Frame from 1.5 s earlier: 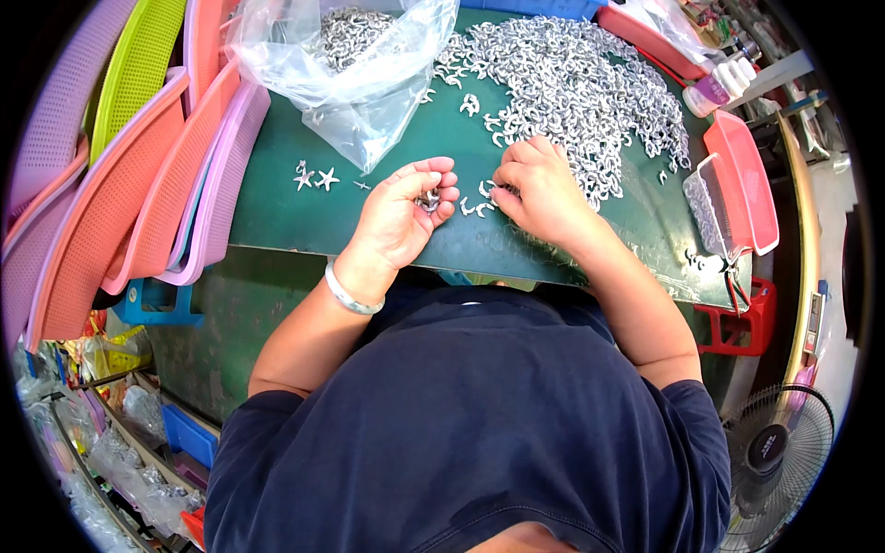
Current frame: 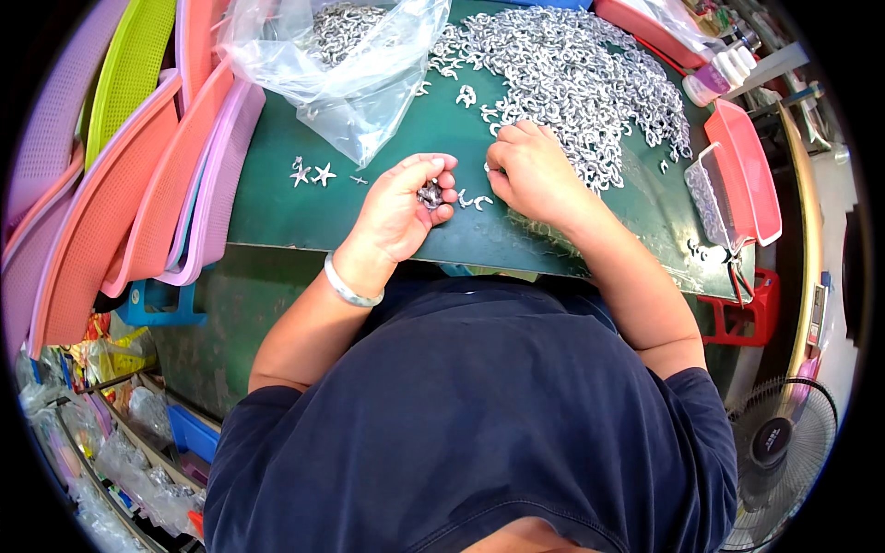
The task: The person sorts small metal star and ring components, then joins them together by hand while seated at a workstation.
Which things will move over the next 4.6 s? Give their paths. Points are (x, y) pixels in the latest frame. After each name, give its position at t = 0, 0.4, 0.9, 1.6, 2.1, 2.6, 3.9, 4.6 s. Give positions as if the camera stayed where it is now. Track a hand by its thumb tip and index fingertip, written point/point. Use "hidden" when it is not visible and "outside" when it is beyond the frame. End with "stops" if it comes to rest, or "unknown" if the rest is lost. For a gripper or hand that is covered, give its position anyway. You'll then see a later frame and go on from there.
handful of silver crescent pieces: (431, 195) (452, 197) (425, 188) (431, 212) (405, 210) (458, 193) hidden hidden
small silver crescent piece: (481, 200) (481, 200) (481, 200) (470, 200) (462, 199) (478, 171) hidden hidden
left hand: (436, 161)/(448, 165) (454, 160)/(470, 163) (419, 163)/(440, 162) (432, 175)/(446, 188) (404, 183)/(400, 194) (451, 155)/(473, 165) (486, 179)/(501, 172) (474, 170)/(497, 172)
right hand: (497, 176)/(499, 168) (481, 165)/(480, 159) (489, 210)/(489, 197) (470, 184)/(463, 174) (474, 204)/(467, 197) (492, 174)/(479, 166) (539, 191)/(539, 184) (530, 211)/(536, 204)

